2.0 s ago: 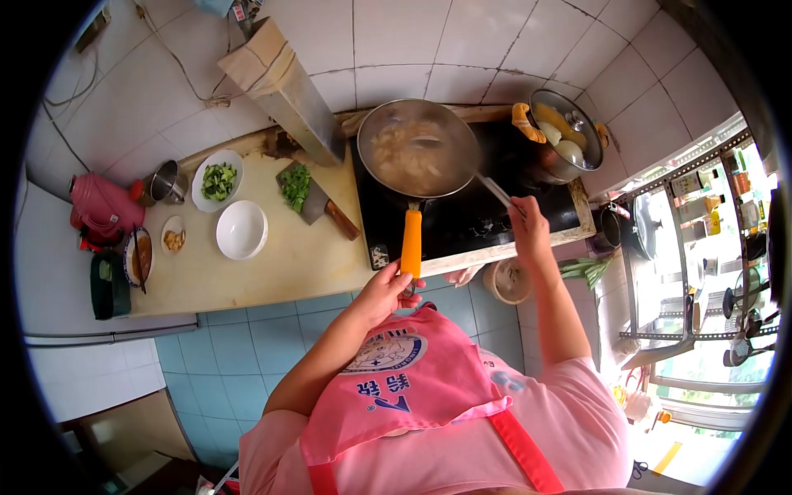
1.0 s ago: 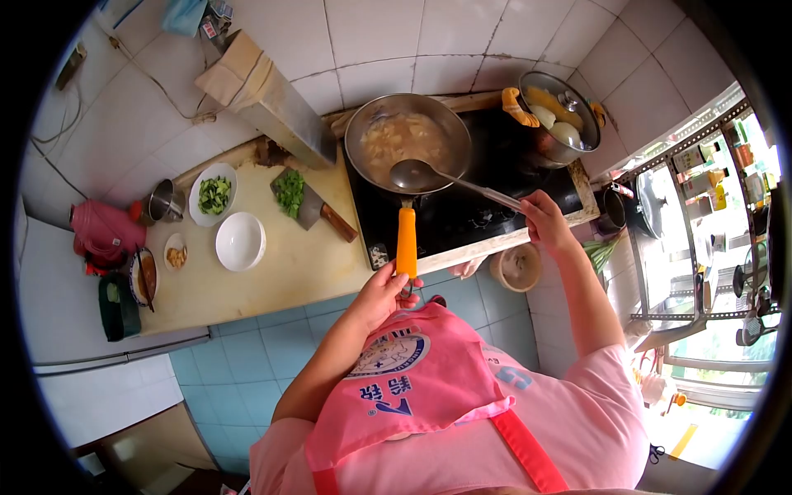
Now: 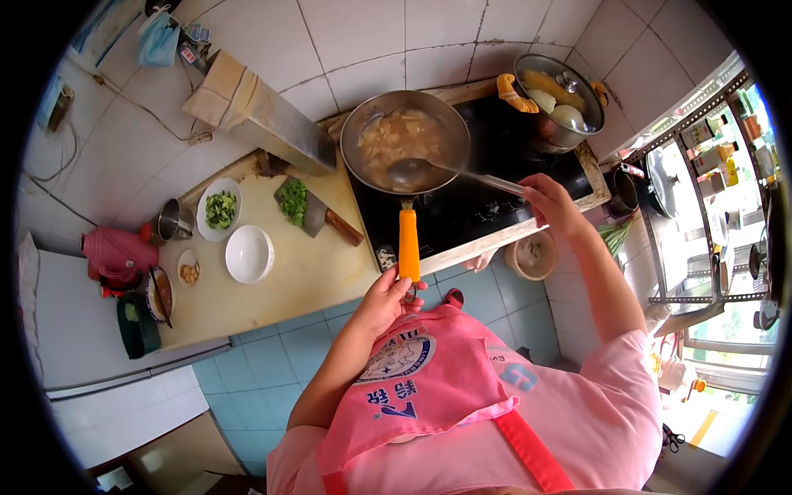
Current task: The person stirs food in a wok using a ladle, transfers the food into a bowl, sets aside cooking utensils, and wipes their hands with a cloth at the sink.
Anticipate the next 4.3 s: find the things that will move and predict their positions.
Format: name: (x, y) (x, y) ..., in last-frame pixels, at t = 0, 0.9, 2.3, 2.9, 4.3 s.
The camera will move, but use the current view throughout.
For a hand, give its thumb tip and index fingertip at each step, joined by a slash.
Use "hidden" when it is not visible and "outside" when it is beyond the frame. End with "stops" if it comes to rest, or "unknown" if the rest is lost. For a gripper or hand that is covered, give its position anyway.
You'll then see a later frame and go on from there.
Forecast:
long metal ladle: (454, 172) (444, 167) (429, 184) (446, 173) (459, 175)
right hand: (525, 189)/(520, 188) (494, 190)/(497, 182) (491, 210)/(493, 207) (506, 203)/(507, 199) (516, 194)/(517, 193)

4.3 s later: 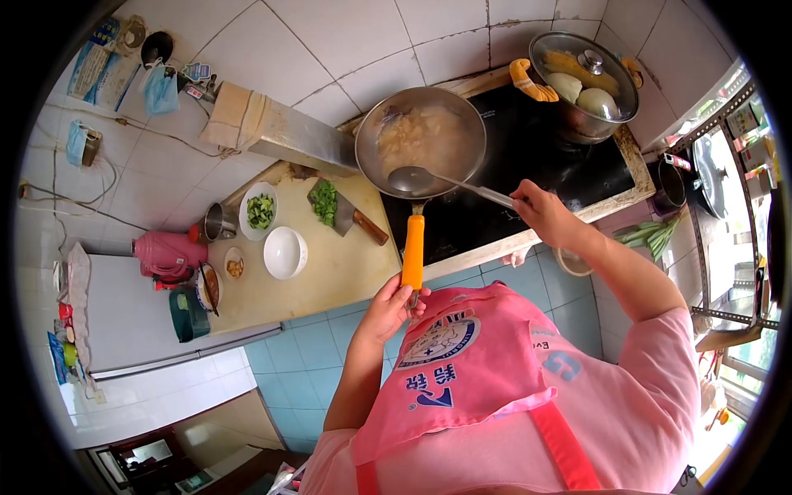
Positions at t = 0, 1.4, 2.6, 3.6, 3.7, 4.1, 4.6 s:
long metal ladle: (453, 183) (453, 163) (419, 148) (449, 184) stops
left hand: (408, 286)/(418, 275) (410, 287)/(419, 275) (331, 451)/(343, 457) (372, 292)/(368, 270) (370, 291)/(369, 272) (385, 295)/(385, 280) (393, 290)/(393, 276)
right hand: (516, 203)/(520, 200) (511, 186)/(512, 192) (452, 180)/(452, 170) (468, 242)/(471, 219) (470, 243)/(480, 217) (540, 293)/(546, 292) (514, 289)/(517, 287)

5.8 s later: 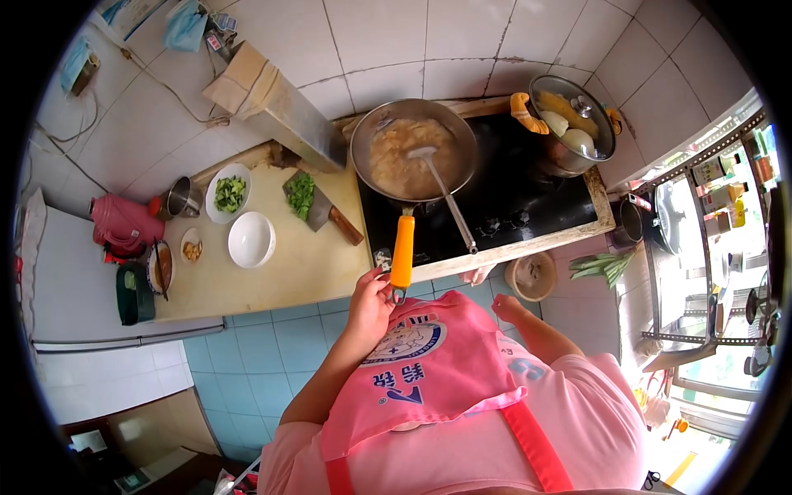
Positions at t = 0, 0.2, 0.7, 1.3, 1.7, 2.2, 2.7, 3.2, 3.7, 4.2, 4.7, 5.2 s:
right hand: (492, 306)/(496, 304) (489, 307)/(494, 305) (489, 307)/(494, 305) (491, 296)/(493, 296) (499, 241)/(500, 218) (495, 231)/(490, 213) (496, 231)/(491, 213) unknown

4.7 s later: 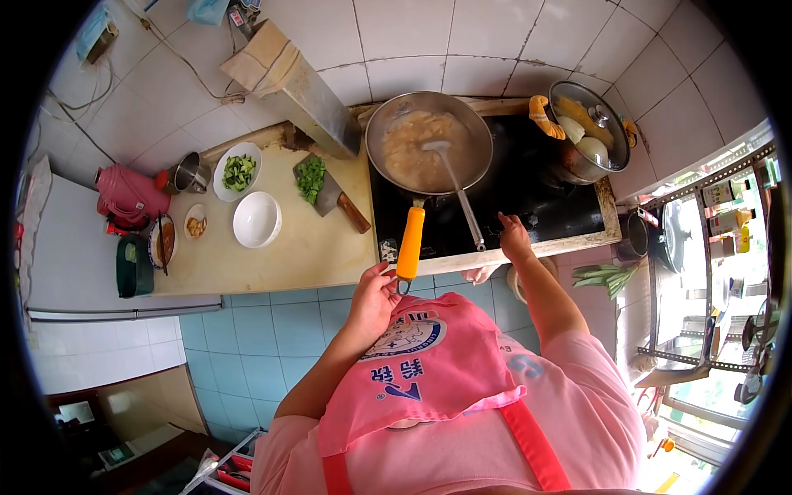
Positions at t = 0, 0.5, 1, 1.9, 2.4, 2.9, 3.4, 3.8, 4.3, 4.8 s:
long metal ladle: (457, 187) (457, 187) (457, 187) (457, 187) (457, 187) (457, 187) (457, 187) (457, 187) (456, 182) (480, 166)
left hand: (386, 278)/(386, 264) (386, 278)/(387, 265) (386, 279)/(388, 265) (383, 279)/(382, 266) (381, 282)/(379, 269) (382, 285)/(382, 271) (377, 288)/(376, 273) (379, 272)/(384, 263) (416, 234)/(424, 237) (415, 227)/(418, 230)

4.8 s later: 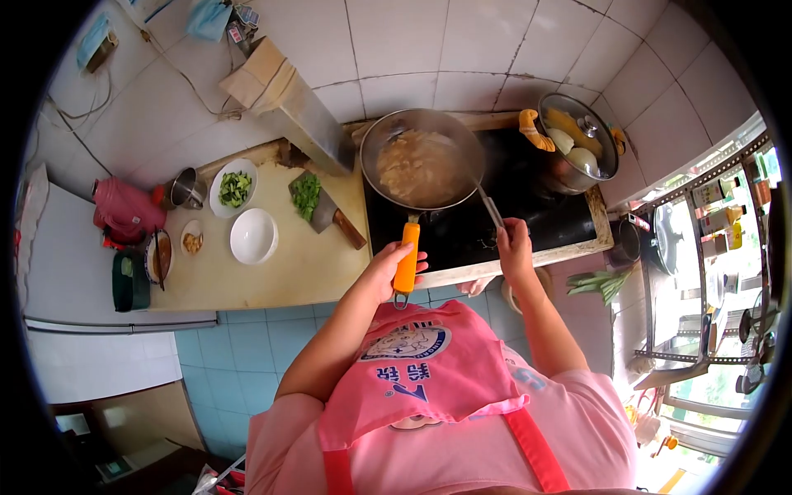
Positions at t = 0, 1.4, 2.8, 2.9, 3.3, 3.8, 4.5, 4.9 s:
steel wok with orange handle: (422, 162) (397, 181) (194, 334) (195, 331) (198, 321) (195, 310) (189, 289) (189, 290)
long metal ladle: (473, 181) (480, 183) (229, 318) (229, 321) (226, 332) (217, 314) (216, 278) (219, 266)
left hand: (411, 242)/(413, 245) (428, 289)/(421, 293) (216, 418)/(217, 417) (216, 414)/(218, 413) (221, 403)/(222, 401) (219, 394)/(218, 393) (207, 373)/(208, 372) (208, 368)/(209, 369)
right hand: (498, 229)/(505, 223) (528, 241)/(535, 228) (245, 324)/(250, 321) (241, 324)/(248, 322) (234, 329)/(240, 329) (225, 315)/(231, 314) (227, 281)/(234, 280) (232, 266)/(238, 266)

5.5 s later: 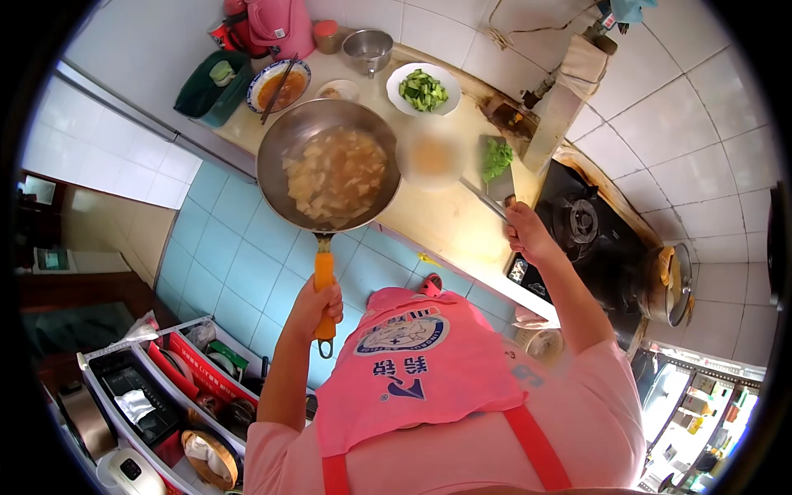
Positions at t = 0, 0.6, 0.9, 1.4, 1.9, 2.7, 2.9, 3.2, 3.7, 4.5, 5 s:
steel wok with orange handle: (329, 168) (330, 175) (330, 178) (326, 188) (317, 192) (326, 191) (333, 187) (339, 179) (335, 174) (325, 181) (327, 185)
long metal ladle: (469, 186) (478, 180) (477, 177) (396, 152) (396, 215) (385, 212) (397, 204) (414, 200) (451, 175) (477, 167) (401, 160)
right hand: (506, 212)/(509, 215) (504, 225)/(510, 216) (514, 225)/(514, 228) (456, 197)/(457, 180) (454, 229)/(458, 232) (447, 226)/(452, 232) (459, 222)/(465, 226) (474, 218)/(479, 223) (511, 202)/(511, 207) (508, 220)/(513, 209) (461, 219)/(465, 203)

